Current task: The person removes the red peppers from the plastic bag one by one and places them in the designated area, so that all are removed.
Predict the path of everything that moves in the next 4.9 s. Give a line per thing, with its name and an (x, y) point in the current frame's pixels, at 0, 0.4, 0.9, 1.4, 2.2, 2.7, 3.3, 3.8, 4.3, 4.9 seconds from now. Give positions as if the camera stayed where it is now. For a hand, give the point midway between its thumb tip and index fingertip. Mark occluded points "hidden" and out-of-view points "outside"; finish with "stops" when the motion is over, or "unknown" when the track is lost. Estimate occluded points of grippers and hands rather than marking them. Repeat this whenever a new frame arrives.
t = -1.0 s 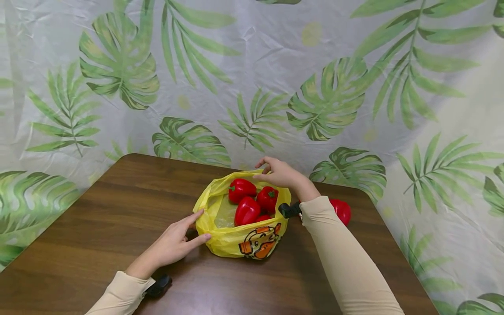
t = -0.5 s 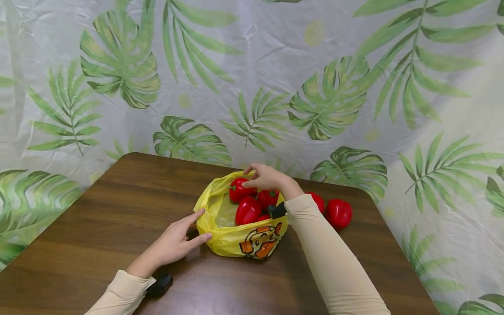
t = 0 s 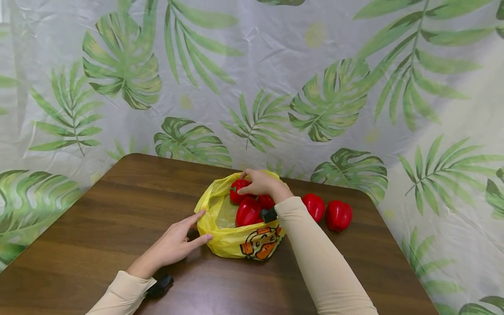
red bell pepper: (242, 192) (241, 192) (238, 193) (236, 194) (234, 191) (232, 189) (235, 184) (238, 184) (245, 184) (257, 185)
right hand: (243, 185) (241, 185) (240, 188) (237, 188) (234, 184) (233, 182) (236, 177) (241, 176) (249, 175) (264, 177)

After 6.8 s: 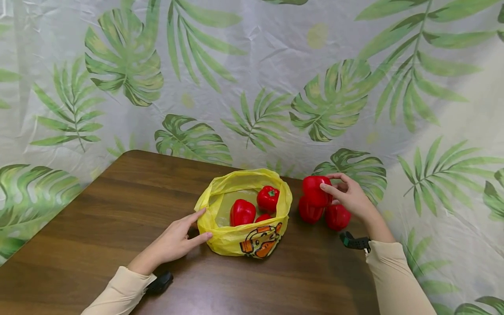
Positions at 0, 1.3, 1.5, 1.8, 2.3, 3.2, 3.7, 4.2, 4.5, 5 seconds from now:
red bell pepper: (317, 191) (362, 207) (364, 210) (366, 212) (367, 220) (360, 222) stops
right hand: (325, 181) (368, 197) (370, 199) (373, 202) (375, 209) (364, 209) (365, 208) (370, 200) (366, 189) (342, 172)

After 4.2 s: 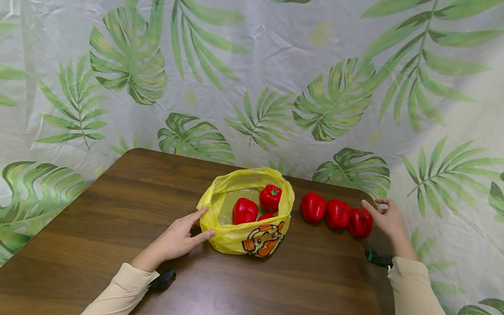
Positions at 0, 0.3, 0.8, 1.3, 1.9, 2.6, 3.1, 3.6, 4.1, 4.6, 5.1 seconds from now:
right hand: (373, 200) (369, 189) (345, 171) (314, 167) (281, 166) (258, 177) (247, 192) (245, 202) (243, 204) (242, 203) (239, 199)

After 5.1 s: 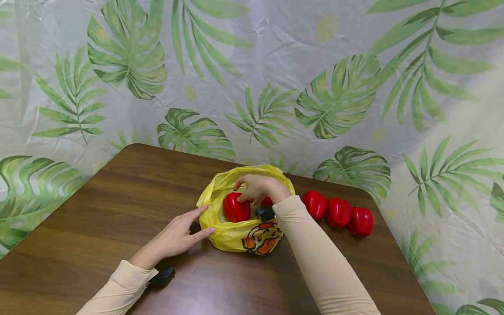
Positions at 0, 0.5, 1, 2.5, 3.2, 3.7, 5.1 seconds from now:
red bell pepper: (236, 207) (234, 207) (236, 204) (246, 184) (259, 189) (269, 194) (298, 207)
right hand: (239, 197) (233, 201) (234, 197) (246, 177) (262, 180) (272, 185) (302, 197)

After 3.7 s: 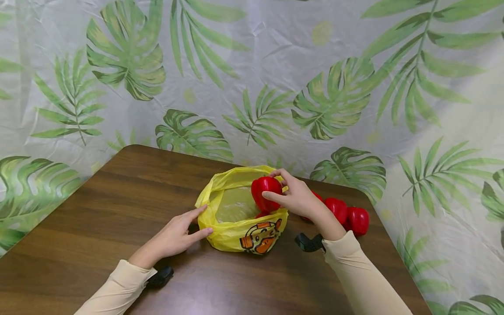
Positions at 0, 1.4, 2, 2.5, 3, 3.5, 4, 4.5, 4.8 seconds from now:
red bell pepper: (266, 193) (295, 206) (306, 217) (314, 226) (316, 233) (316, 236) (316, 237) (313, 237) (312, 236)
right hand: (270, 185) (299, 197) (309, 208) (316, 216) (318, 222) (319, 225) (318, 226) (314, 226) (313, 224)

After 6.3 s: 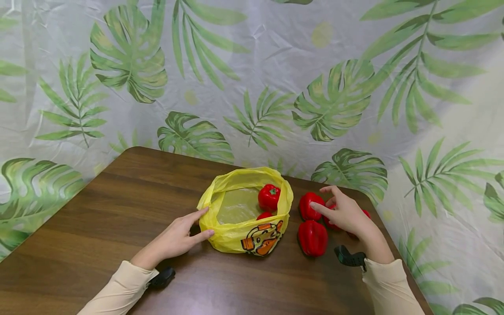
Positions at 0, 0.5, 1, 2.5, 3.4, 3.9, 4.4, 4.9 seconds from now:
red bell pepper: (269, 197) (269, 197) (269, 197) (262, 196) (251, 193) (249, 192) (250, 192) (248, 197)
right hand: (317, 197) (298, 184) (276, 180) (258, 186) (246, 186) (247, 188) stops

